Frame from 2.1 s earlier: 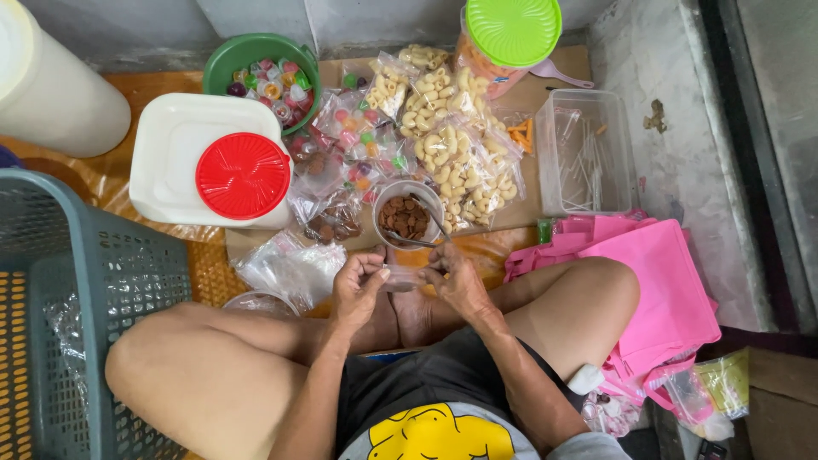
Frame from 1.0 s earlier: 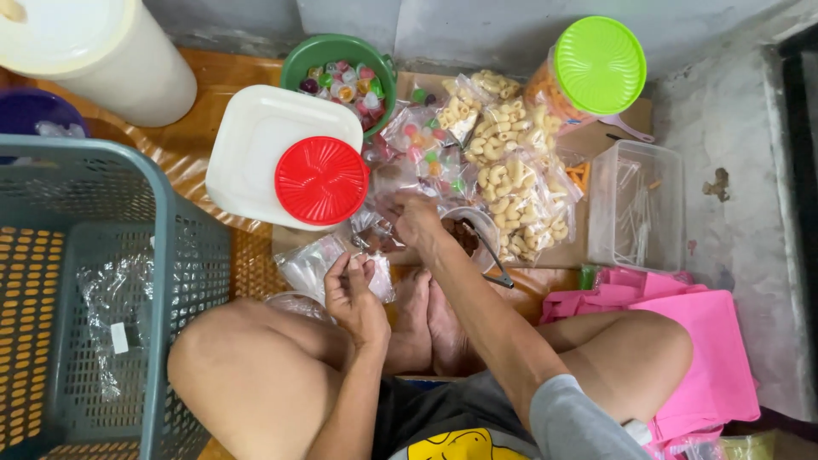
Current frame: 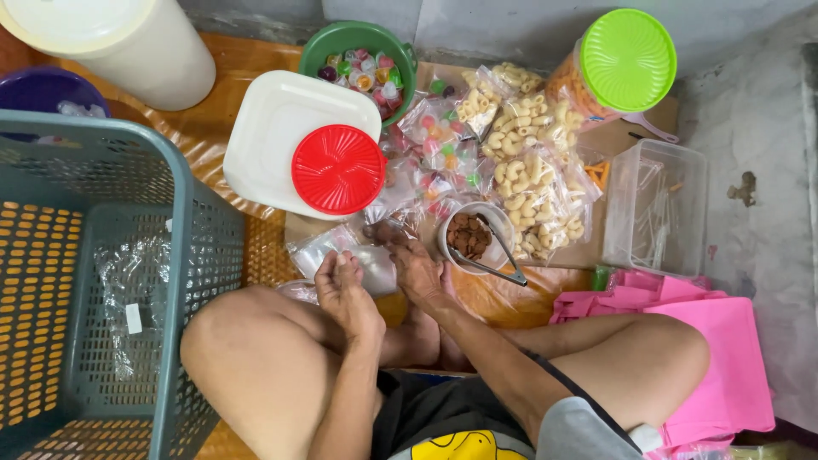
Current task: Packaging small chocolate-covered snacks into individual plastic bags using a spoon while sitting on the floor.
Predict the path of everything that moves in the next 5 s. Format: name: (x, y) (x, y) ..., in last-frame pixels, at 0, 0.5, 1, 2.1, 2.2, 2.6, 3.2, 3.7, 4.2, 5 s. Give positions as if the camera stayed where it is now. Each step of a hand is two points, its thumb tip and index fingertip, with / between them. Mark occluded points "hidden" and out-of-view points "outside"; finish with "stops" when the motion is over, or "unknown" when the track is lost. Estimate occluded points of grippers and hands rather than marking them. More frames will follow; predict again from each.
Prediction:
metal tongs: (498, 258) (498, 258) (498, 258) (490, 245) (491, 241) (484, 242) (513, 297) (492, 322) (472, 327) (482, 249)
small clear plastic bag: (373, 266) (424, 279) (438, 304) (425, 288) (425, 288) (422, 288) (412, 277) (427, 282) (437, 296) (412, 291)
left hand: (341, 257)/(334, 253) (438, 279)/(421, 275) (448, 287)/(434, 288) (419, 269)/(414, 280) (419, 270)/(414, 280) (416, 268)/(412, 280) (404, 265)/(401, 274) (452, 274)/(437, 269) (402, 266)/(429, 260) (380, 263)/(396, 267)
right hand: (395, 250)/(394, 244) (444, 293)/(456, 275) (452, 295)/(465, 286) (510, 273)/(514, 261) (511, 269)/(512, 259) (501, 261)/(499, 249) (531, 317)/(530, 299) (500, 334)/(498, 318) (485, 336)/(476, 321) (492, 277)/(503, 272)

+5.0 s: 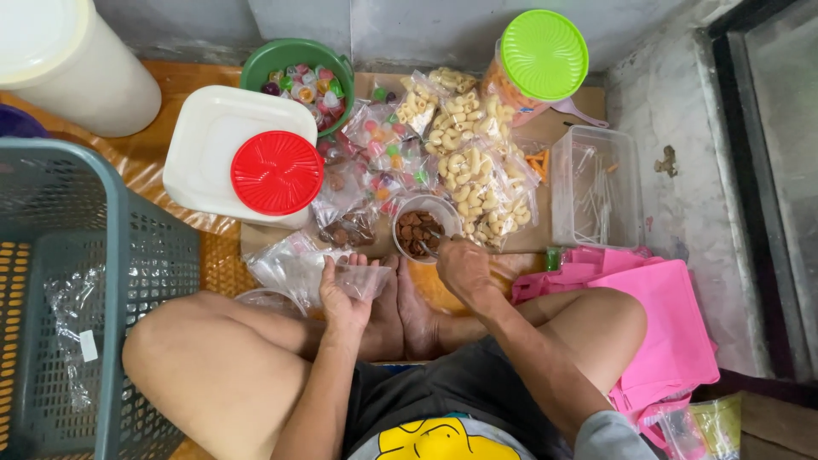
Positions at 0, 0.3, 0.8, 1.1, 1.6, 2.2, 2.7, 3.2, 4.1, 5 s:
metal tongs: (432, 239) (430, 237) (464, 263) (454, 303) (418, 303) (440, 292) (428, 239) (426, 240) (426, 304) (438, 240)
small clear plastic bag: (362, 281) (362, 282) (358, 276) (354, 276) (367, 277) (362, 276) (360, 278) (361, 278) (361, 277) (376, 271)
left hand: (326, 256)/(344, 260) (328, 256)/(347, 261) (316, 253)/(342, 259) (307, 257)/(335, 260) (324, 248)/(351, 248) (313, 258)/(336, 251) (320, 253)/(338, 251) (324, 251)/(339, 253) (337, 250)/(341, 255) (358, 255)/(358, 252)
right hand: (444, 264)/(453, 257) (448, 258)/(452, 256) (471, 279)/(472, 263) (465, 309)/(463, 299) (425, 307)/(424, 300) (467, 305)/(459, 290) (447, 269)/(445, 260) (448, 262)/(445, 255) (441, 313)/(443, 308) (442, 260)/(454, 244)

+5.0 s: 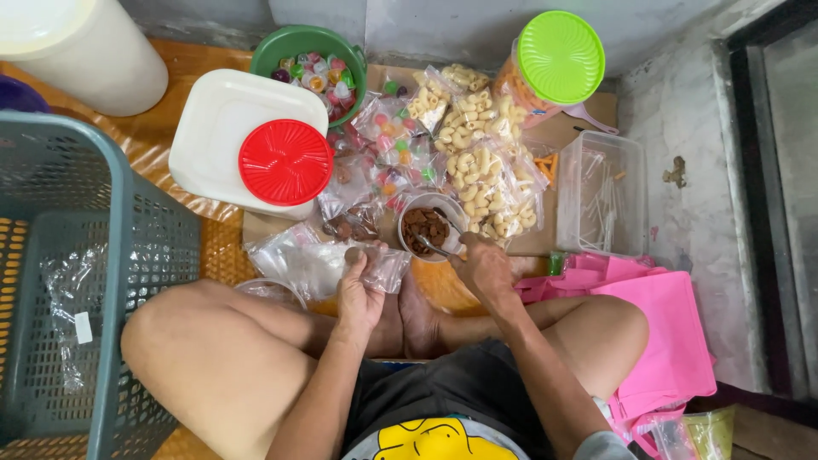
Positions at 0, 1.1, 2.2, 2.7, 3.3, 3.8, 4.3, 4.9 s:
small clear plastic bag: (382, 268) (422, 279) (418, 284) (419, 284) (428, 288) (421, 285) (412, 285) (353, 188)
left hand: (365, 251)/(365, 248) (430, 278)/(428, 278) (423, 278)/(410, 263) (421, 279)/(405, 259) (413, 281)/(403, 266) (407, 273)/(399, 263) (400, 271)/(406, 260) (338, 254)/(333, 255)
right hand: (449, 261)/(461, 245) (436, 277)/(437, 275) (432, 280)/(430, 281) (439, 278)/(433, 282) (449, 284)/(448, 281) (439, 285)/(445, 291) (422, 281)/(422, 281) (355, 195)/(358, 198)

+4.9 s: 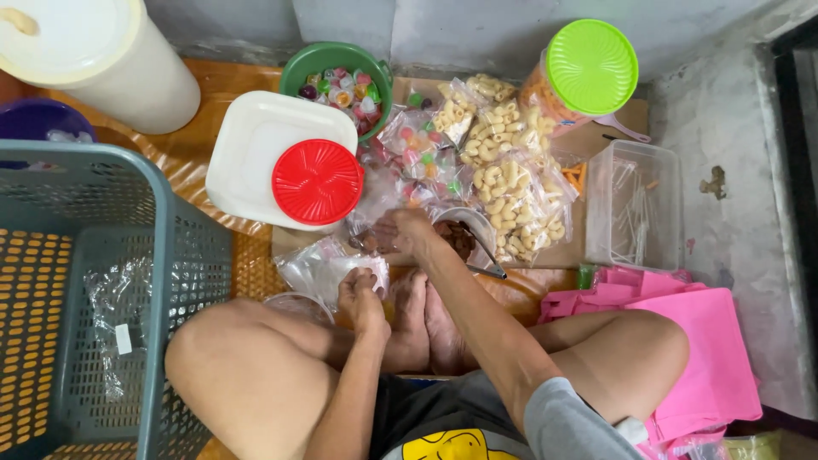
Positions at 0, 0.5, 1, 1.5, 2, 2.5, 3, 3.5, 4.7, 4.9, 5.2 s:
metal tongs: (482, 257) (482, 257) (482, 257) (482, 257) (482, 257) (482, 257) (482, 257) (472, 243) (487, 266) (493, 299) (463, 318)
small clear plastic bag: hidden hidden (354, 276) (371, 256) (420, 301) (424, 298) (403, 308) (402, 304) (391, 294) (383, 291) (393, 296)
left hand: (365, 271)/(360, 271) (283, 275)/(280, 264) (297, 270)/(296, 266) (372, 265)/(370, 280) (431, 291)/(416, 289) (436, 286)/(423, 288) (395, 278)/(392, 276) (393, 272)/(394, 274) (371, 267)/(377, 270) (361, 262)/(372, 266) (373, 260)/(382, 263)
right hand: (382, 212)/(386, 215) (364, 292)/(364, 270) (375, 276)/(371, 269) (402, 258)/(403, 246) (435, 285)/(445, 276) (439, 291)/(435, 280) (443, 290)/(449, 275) (483, 264)/(490, 257) (510, 281)/(505, 268) (528, 319)/(520, 306) (492, 335)/(488, 321)

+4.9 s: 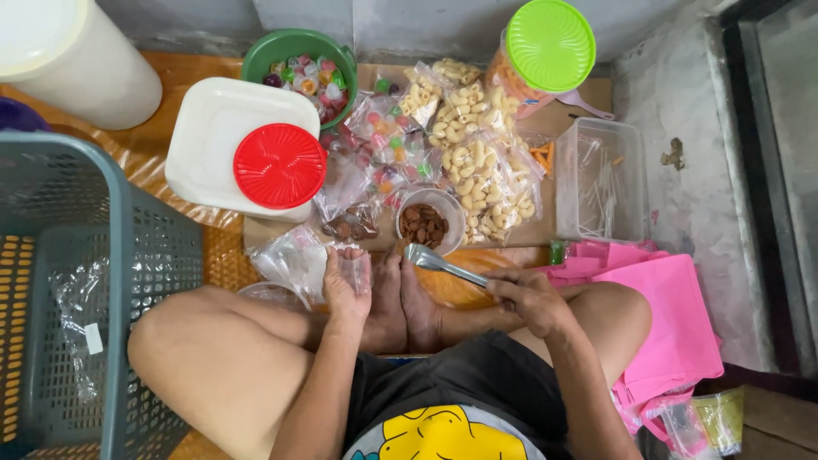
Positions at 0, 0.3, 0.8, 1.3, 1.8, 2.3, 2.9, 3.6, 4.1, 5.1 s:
metal tongs: (458, 271) (429, 290) (448, 258) (432, 241) (440, 244) (458, 252) (421, 280) (429, 227) (429, 228) (453, 231)
small clear plastic bag: (354, 272) (363, 275) (362, 271) (365, 273) (363, 272) (358, 270) (372, 270) (364, 268) (364, 267) (357, 265)
left hand: (330, 244)/(342, 249) (340, 241)/(350, 244) (345, 247)/(349, 247) (347, 248)/(351, 249) (344, 247)/(348, 249) (336, 247)/(344, 249) (363, 243)/(364, 243) (352, 245)/(350, 244) (352, 244)/(351, 243) (341, 244)/(344, 244)
right hand: (491, 287)/(485, 277) (456, 304)/(454, 292) (467, 275)/(465, 254) (441, 257)/(448, 252) (457, 266)/(465, 261) (473, 262)/(471, 251) (446, 288)/(442, 279) (444, 231)/(441, 236) (440, 223)/(443, 232) (474, 232)/(469, 226)

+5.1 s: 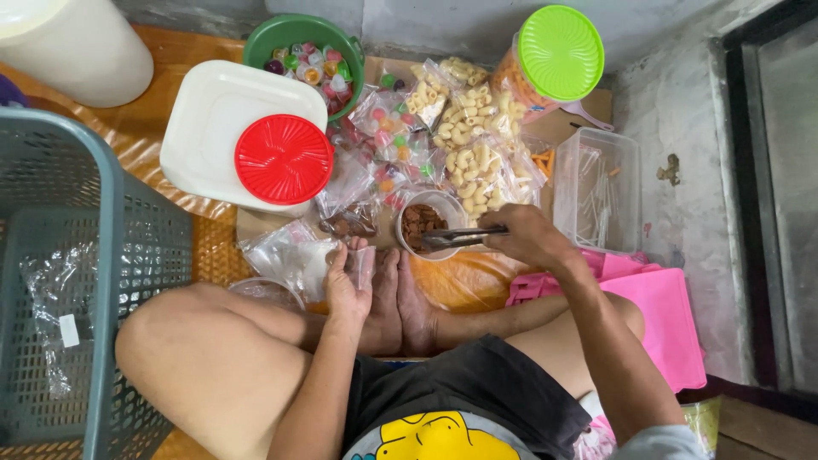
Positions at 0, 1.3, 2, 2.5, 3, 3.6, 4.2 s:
metal tongs: (460, 236) (430, 275) (462, 238) (451, 244) stops
small clear plastic bag: (359, 266) (370, 264) (373, 267) (380, 272) (421, 281) (444, 293) (440, 285)
left hand: (344, 243)/(347, 243) (369, 241)/(360, 234) (378, 249)/(371, 242) (384, 257)/(379, 246) (399, 261)/(407, 245) (442, 308)/(440, 296) (443, 286)/(432, 267)
right hand: (485, 240)/(479, 233) (464, 282)/(457, 272) (473, 258)/(484, 237) (497, 264)/(503, 254) (425, 295)/(429, 283) (464, 285)/(457, 282) (455, 285)/(456, 270)

